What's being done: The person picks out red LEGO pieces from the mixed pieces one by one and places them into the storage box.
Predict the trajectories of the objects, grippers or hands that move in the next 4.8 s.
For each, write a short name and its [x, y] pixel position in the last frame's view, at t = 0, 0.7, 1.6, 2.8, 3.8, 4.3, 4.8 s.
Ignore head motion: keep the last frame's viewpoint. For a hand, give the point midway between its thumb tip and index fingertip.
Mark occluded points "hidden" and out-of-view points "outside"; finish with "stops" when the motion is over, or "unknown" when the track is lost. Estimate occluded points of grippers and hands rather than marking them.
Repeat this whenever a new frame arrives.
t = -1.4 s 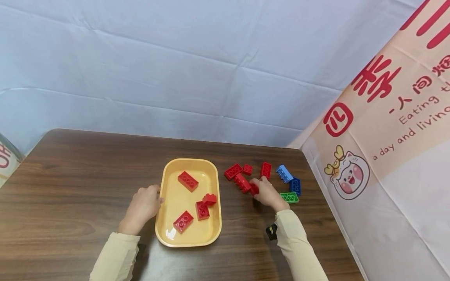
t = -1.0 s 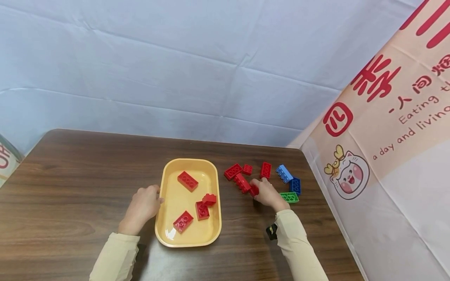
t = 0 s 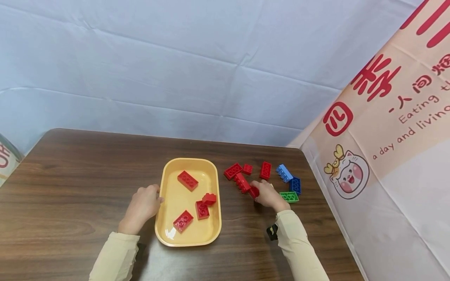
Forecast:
red LEGO brick: [254, 191] [257, 187] [267, 176] [257, 175] [210, 189] [205, 198] [205, 211]
right hand: [257, 193] [259, 189] [269, 177] [258, 176] [214, 195] stops

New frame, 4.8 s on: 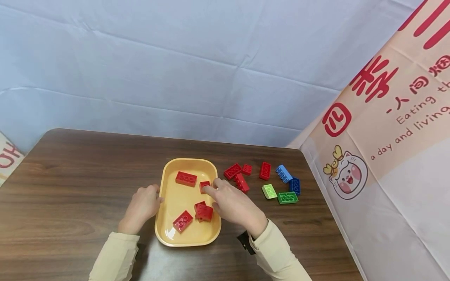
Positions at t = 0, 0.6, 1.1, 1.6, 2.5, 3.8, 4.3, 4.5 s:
right hand: [213, 199] [218, 196] [237, 188] [249, 187] [248, 184] [243, 182] stops

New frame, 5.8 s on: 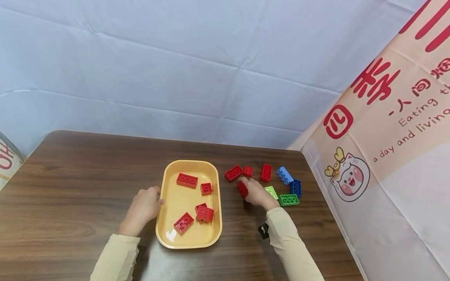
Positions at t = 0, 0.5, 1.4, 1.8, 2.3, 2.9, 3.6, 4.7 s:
long red LEGO brick: [243, 188] [244, 188] [254, 179] [258, 177] [261, 176] [256, 177] [225, 183] [179, 191]
right hand: [247, 189] [249, 188] [257, 180] [262, 177] [265, 175] [259, 176] [228, 184] [217, 191]

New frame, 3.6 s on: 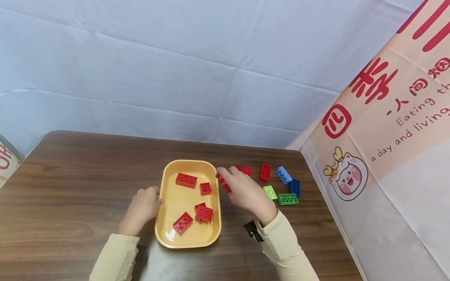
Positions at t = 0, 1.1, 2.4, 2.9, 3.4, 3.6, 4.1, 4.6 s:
long red LEGO brick: [224, 183] [178, 191] stops
right hand: [227, 184] [216, 191] [227, 187] [249, 184] [260, 186] [260, 186] [252, 185] [242, 179]

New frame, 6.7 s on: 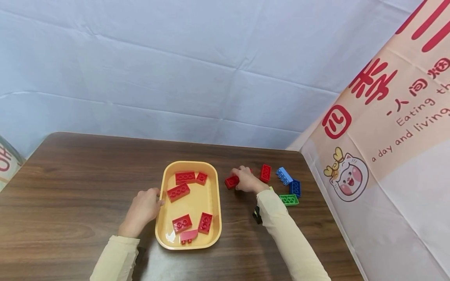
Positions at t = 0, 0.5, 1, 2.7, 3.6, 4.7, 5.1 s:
red LEGO brick: [232, 182] [234, 186] [236, 188] [254, 178] [250, 179] [214, 190] [207, 196]
right hand: [238, 183] [240, 188] [242, 189] [260, 179] [255, 181] [221, 190] [215, 194]

